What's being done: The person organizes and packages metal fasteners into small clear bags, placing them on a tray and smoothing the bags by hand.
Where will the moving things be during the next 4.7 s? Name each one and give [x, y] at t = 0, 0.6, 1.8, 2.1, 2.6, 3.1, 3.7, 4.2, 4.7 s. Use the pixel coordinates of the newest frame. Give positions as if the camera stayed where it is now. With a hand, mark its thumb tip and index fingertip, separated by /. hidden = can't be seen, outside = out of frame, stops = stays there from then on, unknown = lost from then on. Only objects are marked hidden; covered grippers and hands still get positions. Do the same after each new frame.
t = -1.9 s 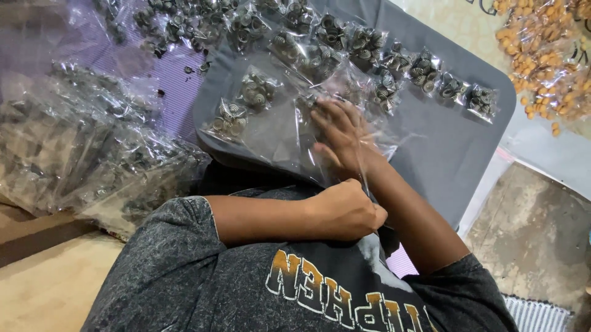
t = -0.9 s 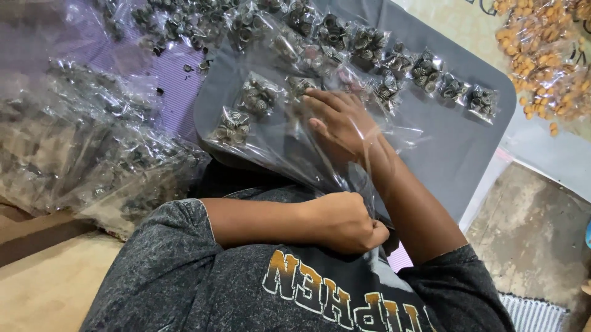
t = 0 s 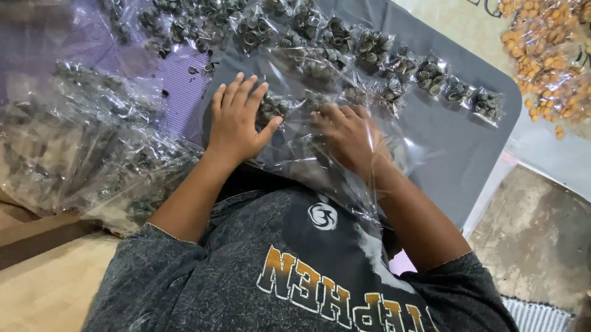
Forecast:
large clear plastic bag: [309, 136] [311, 137] [310, 139] [310, 139] [310, 139] [312, 136] [326, 137] [327, 140] [330, 141]
small packet of metal fasteners: [316, 103] [305, 94] [282, 86] [280, 83] [274, 77] stops
small packet of metal fasteners: [487, 104] [487, 104] [487, 104] [487, 104] [487, 104] [487, 104] [487, 104] [487, 104] [500, 128]
left hand: [281, 120]/[265, 86] [281, 121]/[266, 87] [267, 124]/[239, 83] [270, 131]/[240, 81] [270, 133]/[240, 81] [269, 132]/[242, 83] [269, 127]/[242, 83] [266, 126]/[242, 81] [267, 124]/[245, 75]
right hand: [322, 132]/[312, 120] [320, 129]/[312, 105] [310, 133]/[299, 105] [300, 139]/[276, 113] [290, 142]/[275, 114] [296, 151]/[280, 119] [354, 176]/[342, 155] [484, 132]/[501, 107] [497, 140]/[501, 124]

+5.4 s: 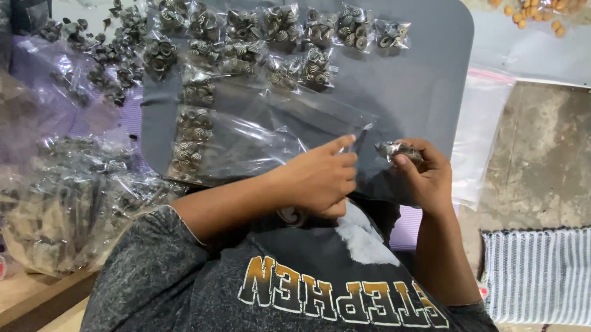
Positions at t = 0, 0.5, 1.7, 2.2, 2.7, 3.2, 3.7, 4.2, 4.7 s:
large clear plastic bag: [272, 132] [268, 131] [239, 127] [240, 128] [232, 124] [223, 128] [223, 129] [257, 139] [263, 139]
small packet of metal fasteners: [397, 151] [399, 150] hidden hidden [269, 139] [255, 144] hidden hidden hidden
left hand: [347, 199]/[343, 184] [335, 165]/[336, 163] [328, 157]/[330, 160] [320, 157]/[330, 150] [321, 165]/[326, 156] [312, 170]/[316, 155] [294, 170]/[312, 158] [229, 122]/[221, 95] [224, 121]/[214, 100]
right hand: [396, 155]/[400, 146] [400, 152]/[402, 145] [320, 149]/[321, 137] [301, 173]/[301, 157] [274, 150]/[268, 129] [258, 162]/[242, 136] [256, 136]/[234, 120] [289, 152]/[266, 145] [303, 170]/[277, 146]

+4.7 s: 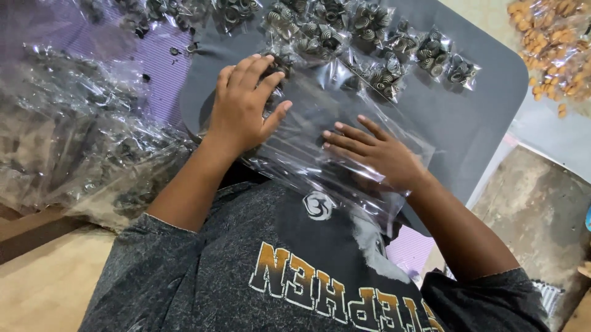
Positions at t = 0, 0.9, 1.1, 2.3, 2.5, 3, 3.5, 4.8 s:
large clear plastic bag: [319, 134] [316, 139] [317, 137] [316, 122] [314, 121] [322, 135] [311, 138] [302, 136]
small packet of metal fasteners: hidden [333, 132] [323, 119] [300, 69] [295, 67] [297, 90] [281, 79] [269, 75]
left hand: [288, 103]/[281, 77] [260, 128]/[255, 105] [264, 124]/[257, 104] [349, 192]/[337, 194] [347, 197]/[336, 197] [356, 220]/[348, 216] [355, 224]/[346, 217] [271, 94]/[255, 53]
right hand: [346, 176]/[326, 144] [345, 137]/[336, 122] [336, 131]/[344, 131] [303, 128]/[302, 70] [305, 122]/[299, 75] [315, 126]/[297, 96] [290, 128]/[286, 71] [287, 131]/[284, 76]

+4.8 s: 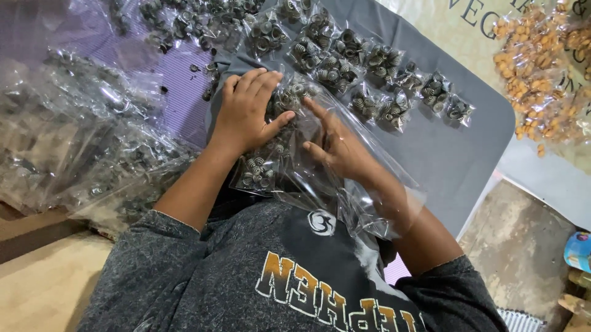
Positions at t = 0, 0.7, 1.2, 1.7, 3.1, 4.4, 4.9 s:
large clear plastic bag: [319, 155] [323, 156] [323, 157] [323, 156] [326, 156] [350, 152] [348, 154]
small packet of metal fasteners: [458, 111] [458, 111] [458, 111] [458, 111] [458, 111] [461, 130] [474, 172]
left hand: [293, 114]/[281, 77] [294, 115]/[287, 77] [297, 123]/[288, 80] [295, 120]/[295, 84] [295, 121]/[296, 88] [293, 111]/[287, 66] [288, 108]/[281, 65]
right hand: [305, 149]/[307, 99] [306, 143]/[305, 99] [319, 146]/[309, 105] [312, 142]/[296, 103] [320, 153]/[311, 123] [456, 136]/[465, 120] [472, 176]/[464, 171]

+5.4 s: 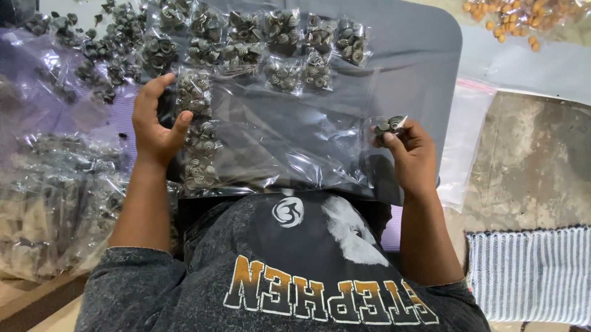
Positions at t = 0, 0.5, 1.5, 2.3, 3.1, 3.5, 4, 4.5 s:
large clear plastic bag: [275, 136] [273, 136] [278, 136] [271, 136] [259, 134] stops
small packet of metal fasteners: [389, 129] [388, 125] [372, 125] [334, 120] [306, 137] [302, 133] [258, 122] [225, 100]
left hand: [193, 113]/[172, 76] [194, 115]/[172, 77] [190, 112]/[172, 77] [197, 117]/[171, 76] [180, 121]/[173, 80] [178, 121]/[178, 81] [202, 121]/[189, 87] [215, 126]/[195, 87]
right hand: [385, 132]/[386, 129] [395, 123]/[397, 115] [364, 137]/[373, 114] [338, 135]/[342, 128] [337, 139]/[341, 127] [333, 144]/[317, 134] [285, 148]/[261, 116] [255, 147]/[240, 113]

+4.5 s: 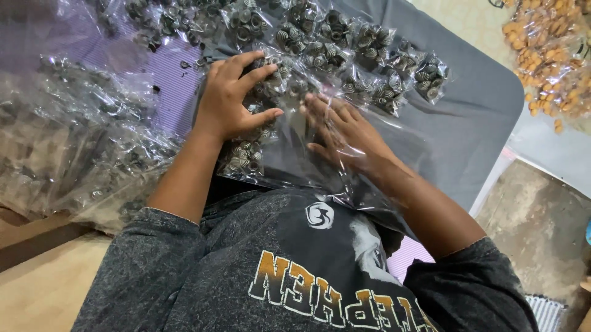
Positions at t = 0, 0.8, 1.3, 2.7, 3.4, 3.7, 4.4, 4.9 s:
large clear plastic bag: [319, 134] [315, 141] [320, 142] [334, 145] [330, 142] [329, 140] [317, 140] [316, 138]
small packet of metal fasteners: [429, 77] [429, 77] [429, 77] [469, 158] [384, 162] [373, 165] [328, 138] [323, 129]
left hand: [281, 113]/[274, 68] [278, 119]/[275, 78] [280, 116]/[275, 73] [281, 113]/[271, 63] [281, 115]/[270, 65] [279, 111]/[272, 64] [264, 103]/[271, 65] [265, 103]/[270, 64]
right hand: [308, 144]/[303, 106] [300, 145]/[305, 99] [357, 171]/[350, 147] [454, 169]/[473, 149] [384, 177]/[390, 166] [381, 187]/[384, 181] [360, 177]/[339, 146] [339, 169]/[325, 150]

